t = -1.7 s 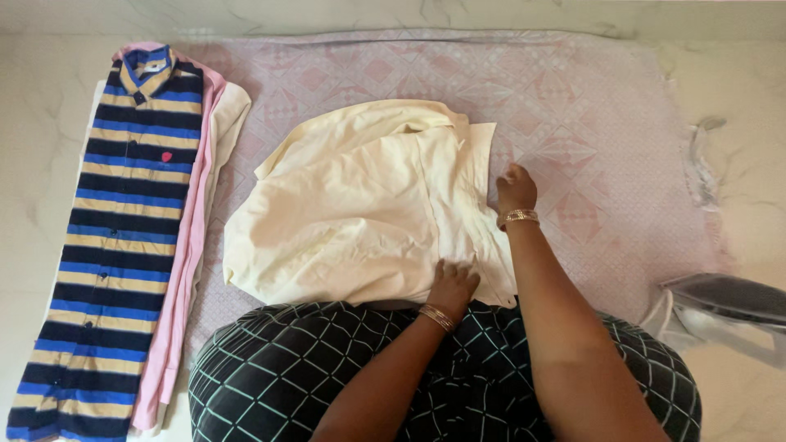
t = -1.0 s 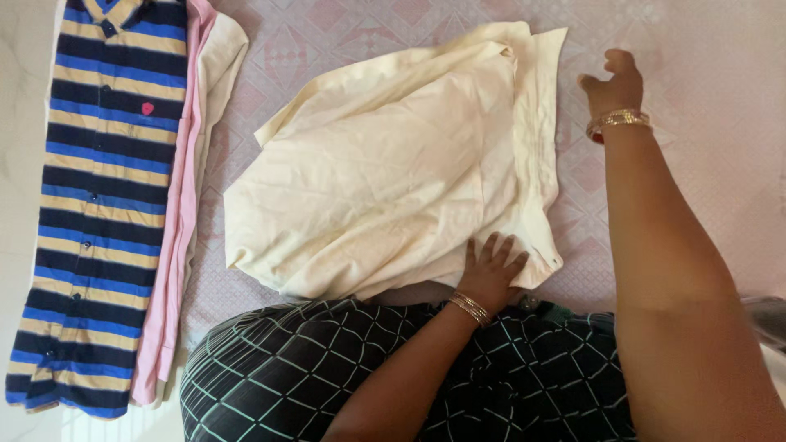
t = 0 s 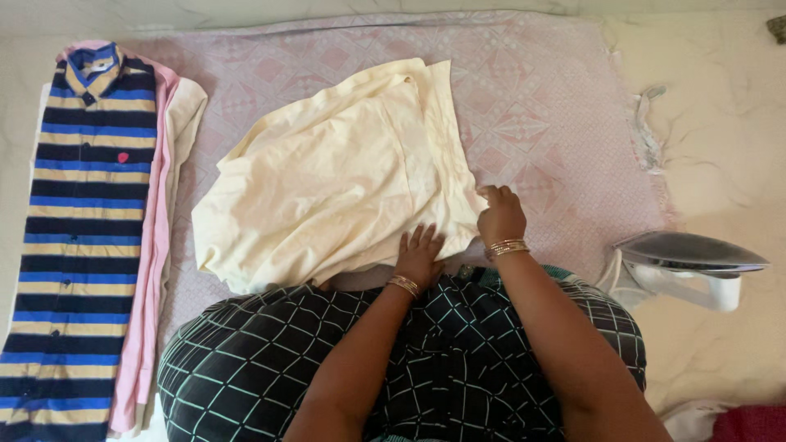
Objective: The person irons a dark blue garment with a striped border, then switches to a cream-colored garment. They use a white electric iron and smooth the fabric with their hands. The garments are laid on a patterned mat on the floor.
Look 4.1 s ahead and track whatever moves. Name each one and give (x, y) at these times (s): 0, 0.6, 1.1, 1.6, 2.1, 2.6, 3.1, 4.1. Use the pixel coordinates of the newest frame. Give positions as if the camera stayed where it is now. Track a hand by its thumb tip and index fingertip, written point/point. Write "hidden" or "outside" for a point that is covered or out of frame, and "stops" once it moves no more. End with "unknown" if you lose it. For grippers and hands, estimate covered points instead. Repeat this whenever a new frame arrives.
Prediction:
white electric iron: (690, 266) (690, 266) (690, 266) (690, 266) (641, 224) (464, 207) (455, 189) (476, 224)
left hand: (447, 264)/(445, 234) (447, 269)/(445, 245) (445, 266)/(446, 247) (456, 292)/(458, 286) (442, 273)/(436, 268) (421, 257)/(403, 222) (420, 246)/(401, 215) (419, 248)/(400, 217)
right hand: (483, 217)/(479, 203) (472, 211)/(484, 203) (536, 192)/(553, 174) (692, 282)/(739, 278) (657, 219)/(661, 226) (465, 188)/(478, 184) (470, 194)/(471, 158) (489, 229)/(490, 192)

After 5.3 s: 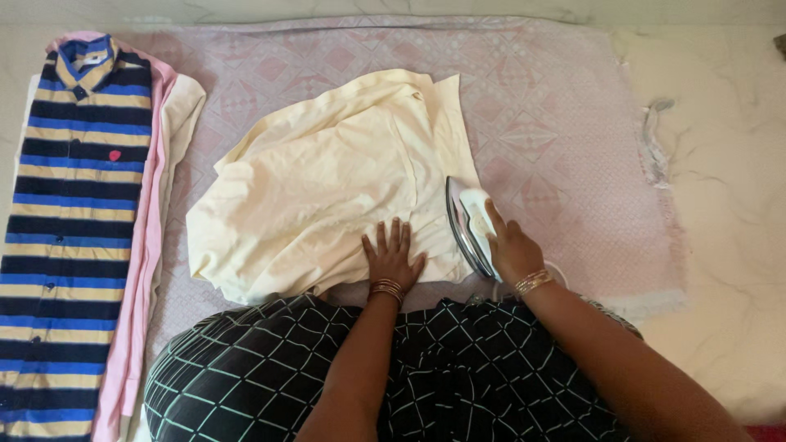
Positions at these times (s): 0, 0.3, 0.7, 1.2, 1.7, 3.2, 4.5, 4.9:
cream-colored shirt: (338, 190) (338, 190) (338, 190) (338, 190) (338, 190) (338, 190) (320, 189) (330, 188)
white electric iron: (473, 227) (461, 192) (451, 115) (475, 236) (467, 123) (478, 218) (556, 205) (565, 207)
left hand: (424, 254)/(406, 222) (424, 255)/(406, 222) (431, 255)/(412, 221) (429, 252)/(410, 219) (429, 253)/(410, 219) (427, 250)/(408, 217) (406, 246)/(401, 245) (428, 280)/(421, 244)
right hand: (487, 235)/(488, 198) (475, 198)/(476, 162) (458, 115)/(462, 76) (496, 243)/(488, 211) (480, 125)/(483, 87) (502, 222)/(493, 189) (567, 207)/(599, 180) (573, 210)/(606, 176)

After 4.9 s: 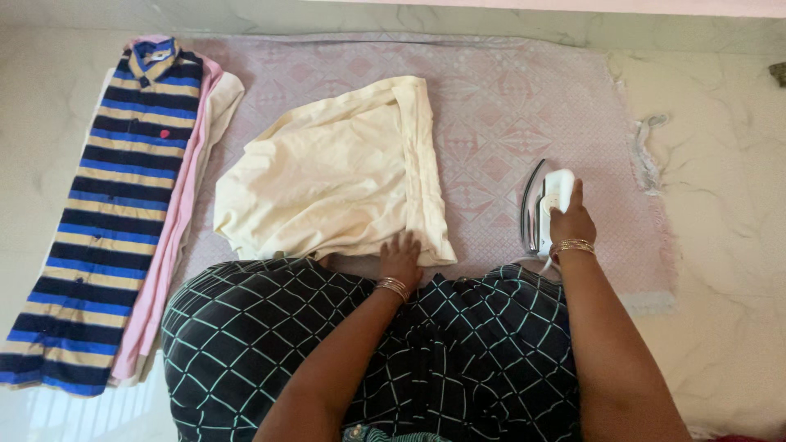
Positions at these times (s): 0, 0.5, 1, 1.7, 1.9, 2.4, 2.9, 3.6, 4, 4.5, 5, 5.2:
white electric iron: (547, 210) (437, 212) (418, 159) (418, 192) (419, 197) (402, 122) (435, 204) (433, 168) (439, 145) (434, 214) (434, 206) (430, 199)
left hand: (419, 270)/(415, 237) (411, 293)/(415, 252) (423, 286)/(415, 257) (422, 293)/(416, 262) (425, 288)/(415, 260) (422, 288)/(413, 257) (429, 276)/(423, 257) (425, 292)/(429, 253) (424, 284)/(428, 256) (424, 289)/(418, 253) (392, 275)/(387, 255) (383, 260)/(376, 240)
right hand: (551, 210)/(581, 180) (448, 217)/(458, 178) (424, 159)/(430, 122) (428, 194)/(430, 156) (430, 199)/(431, 162) (412, 122)/(415, 85) (441, 208)/(450, 168) (441, 168)/(452, 132) (446, 143)/(456, 108) (440, 214)/(452, 176) (441, 206)/(451, 171) (437, 198)/(445, 163)

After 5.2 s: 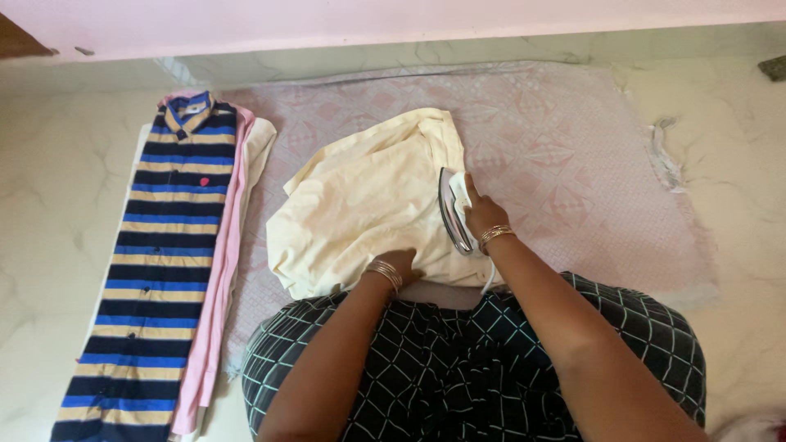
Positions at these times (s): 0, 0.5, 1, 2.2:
white electric iron: (458, 211) (433, 169) (445, 182) (446, 213)
left hand: (422, 277)/(411, 258) (419, 263)/(408, 248) (414, 257)/(401, 243) (415, 255)/(403, 244)
right hand: (465, 210)/(469, 174) (441, 166)/(441, 130) (456, 180)/(458, 142) (455, 213)/(463, 175)

